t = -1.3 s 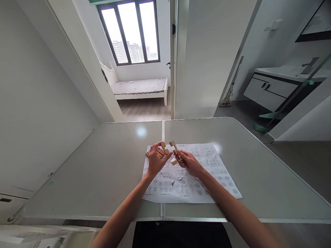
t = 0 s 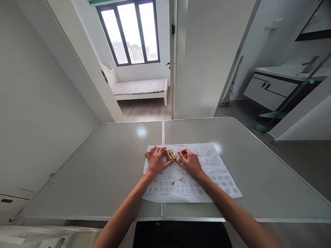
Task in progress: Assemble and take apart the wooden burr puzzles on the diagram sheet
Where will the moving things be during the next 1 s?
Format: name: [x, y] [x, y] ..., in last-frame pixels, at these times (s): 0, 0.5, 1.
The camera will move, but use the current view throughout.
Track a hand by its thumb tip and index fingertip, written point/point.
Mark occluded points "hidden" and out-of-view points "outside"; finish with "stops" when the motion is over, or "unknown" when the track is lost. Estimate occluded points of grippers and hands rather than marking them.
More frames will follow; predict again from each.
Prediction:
notched wooden puzzle piece: [179, 161] [176, 154] [174, 154]
right hand: [179, 152]/[180, 155] [178, 153]/[179, 149] [179, 155]/[177, 151]

